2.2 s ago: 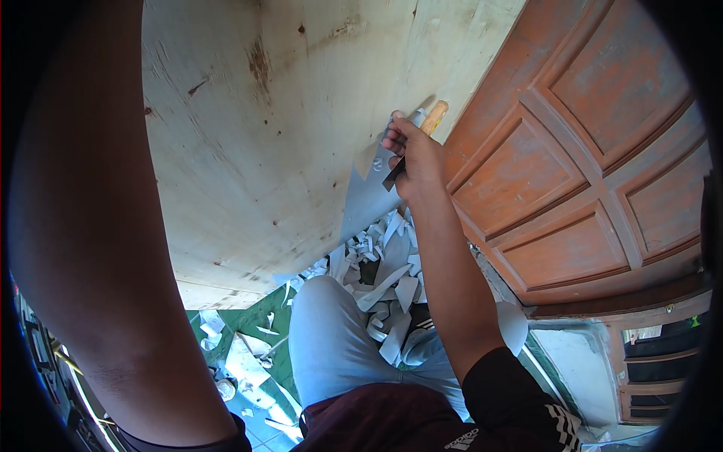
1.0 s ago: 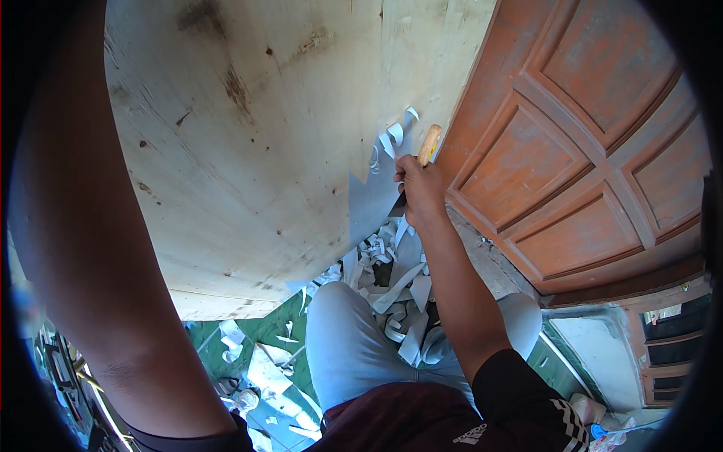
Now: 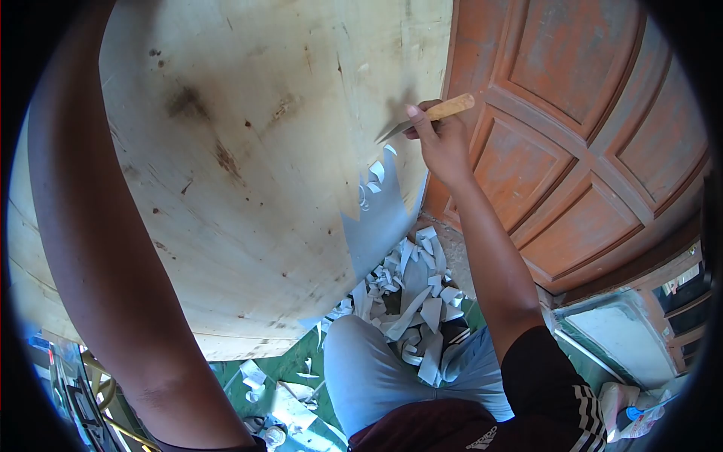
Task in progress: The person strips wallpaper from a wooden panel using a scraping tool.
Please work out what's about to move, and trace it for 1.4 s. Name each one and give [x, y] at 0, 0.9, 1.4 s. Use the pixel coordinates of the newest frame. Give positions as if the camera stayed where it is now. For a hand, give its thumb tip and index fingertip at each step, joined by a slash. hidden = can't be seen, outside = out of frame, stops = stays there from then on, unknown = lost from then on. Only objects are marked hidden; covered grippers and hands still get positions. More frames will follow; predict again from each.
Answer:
wooden-handled scraper: [429, 115] [422, 118] [415, 141]
right hand: [408, 106]/[412, 119] [400, 113]/[407, 125] [392, 142]/[395, 154]

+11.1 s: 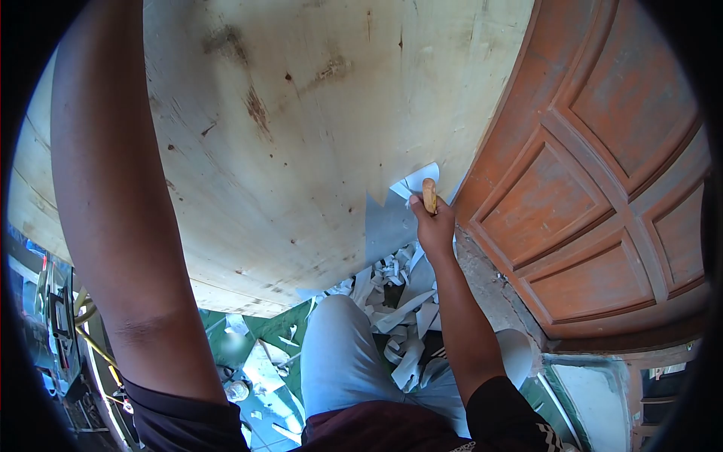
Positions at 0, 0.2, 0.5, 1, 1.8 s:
wooden-handled scraper: hidden [466, 180] [436, 170] [435, 175] [435, 190]

